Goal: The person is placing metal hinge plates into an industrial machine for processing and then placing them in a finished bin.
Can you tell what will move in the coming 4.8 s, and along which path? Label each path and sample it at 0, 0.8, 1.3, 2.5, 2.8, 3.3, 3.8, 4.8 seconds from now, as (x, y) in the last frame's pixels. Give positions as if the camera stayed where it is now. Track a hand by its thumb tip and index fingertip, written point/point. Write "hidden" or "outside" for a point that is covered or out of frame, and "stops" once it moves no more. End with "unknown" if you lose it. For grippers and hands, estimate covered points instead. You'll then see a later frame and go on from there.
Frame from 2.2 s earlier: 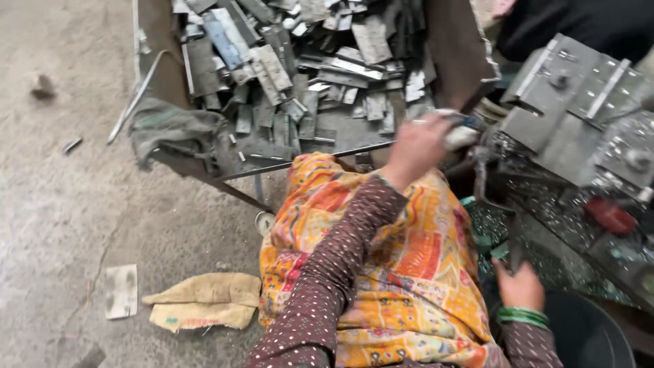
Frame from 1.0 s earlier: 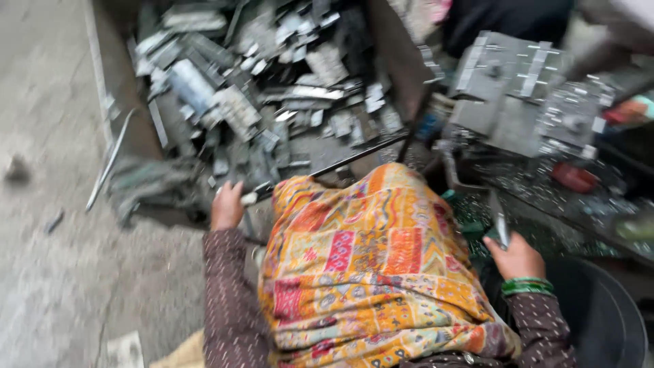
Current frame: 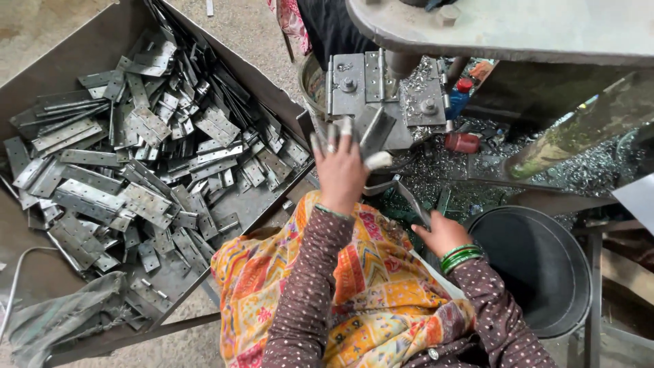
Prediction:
steel hinge plate: (375, 133) (387, 114) (386, 100) (381, 78) (382, 81) (381, 77) (398, 153) (389, 113)
left hand: (370, 157)/(356, 132) (391, 151)/(383, 140) (385, 136)/(382, 128) (378, 115)/(378, 118) (380, 117)/(378, 122) (379, 121)/(378, 123) (389, 171)/(389, 154) (396, 146)/(387, 143)

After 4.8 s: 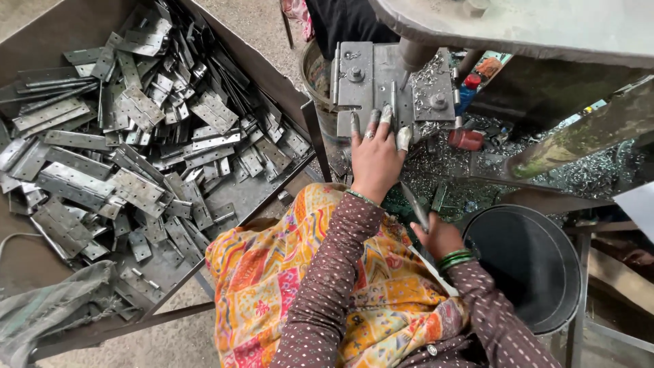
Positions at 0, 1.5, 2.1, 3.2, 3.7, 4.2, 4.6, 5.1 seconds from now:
steel hinge plate: (393, 106) (390, 79) (385, 72) (385, 72) (385, 72) (388, 65) (391, 60) hidden
steel hinge plate: hidden hidden hidden (207, 193) (391, 130) (392, 116) (393, 111) (387, 102)
left hand: (402, 141)/(392, 138) (390, 129)/(386, 125) (354, 152)/(346, 146) (219, 214)/(204, 207) (392, 161)/(383, 144) (392, 146)/(387, 137) (392, 151)/(389, 145) (390, 141)/(386, 137)

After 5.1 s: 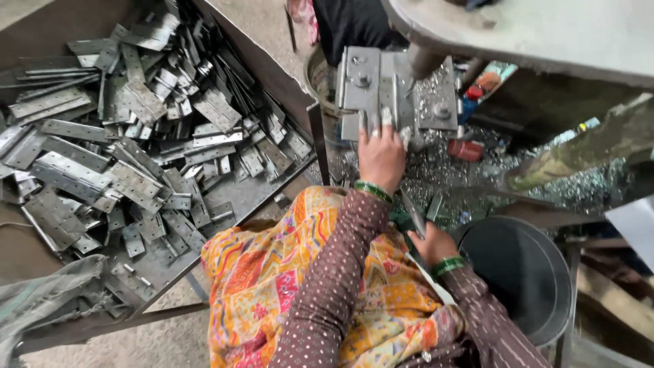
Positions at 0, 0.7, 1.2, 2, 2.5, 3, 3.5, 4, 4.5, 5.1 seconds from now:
steel hinge plate: (395, 101) (401, 99) (403, 86) (395, 99) (398, 97) (407, 148) (375, 124) (401, 116) (400, 107) (400, 97)
left hand: (396, 140)/(393, 136) (399, 138)/(397, 135) (398, 133)/(397, 131) (399, 154)/(393, 152) (408, 159)/(393, 138) (403, 168)/(403, 153) (402, 144)/(395, 124) (411, 145)/(398, 137) (399, 147)/(394, 138) (399, 140)/(395, 137)

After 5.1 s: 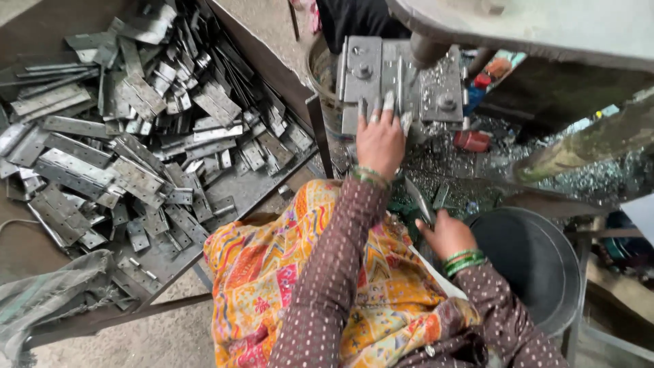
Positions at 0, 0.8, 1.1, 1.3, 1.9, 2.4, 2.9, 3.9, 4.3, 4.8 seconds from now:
steel hinge plate: (400, 84) (402, 58) (394, 64) (394, 64) (394, 64) (394, 64) (394, 64) (394, 64) (399, 55) (397, 57)
steel hinge plate: hidden hidden hidden (170, 243) (164, 227) (206, 183) (384, 117) (376, 121) (400, 108) (400, 110)
left hand: (398, 129)/(394, 125) (394, 110)/(392, 112) (356, 138)/(350, 126) (232, 188)/(219, 185) (196, 224)/(178, 228) (223, 182)/(204, 180) (369, 136)/(366, 117) (380, 154)/(362, 131) (405, 141)/(394, 130) (398, 148)/(394, 136)
right hand: (418, 224)/(437, 224) (411, 223)/(426, 220) (412, 219)/(426, 215) (411, 221)/(428, 224) (410, 218)/(425, 222) (415, 223)/(429, 221) (416, 225)/(431, 224) (418, 225)/(437, 226) (418, 221)/(438, 222) (417, 225)/(433, 221)

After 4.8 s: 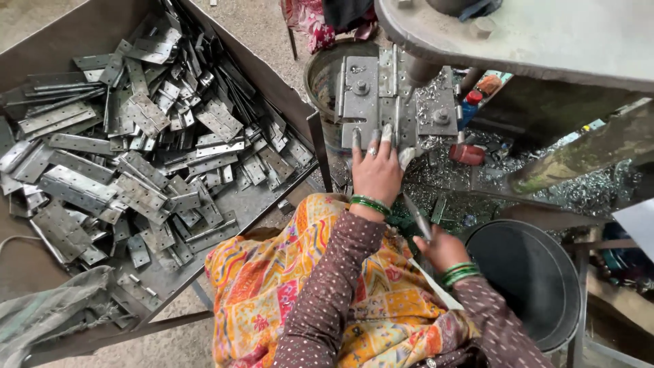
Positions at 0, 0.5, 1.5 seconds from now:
steel hinge plate: (398, 122) (396, 104) (393, 78)
left hand: (397, 159)/(392, 147) (396, 145)/(391, 137) (387, 115)/(387, 117)

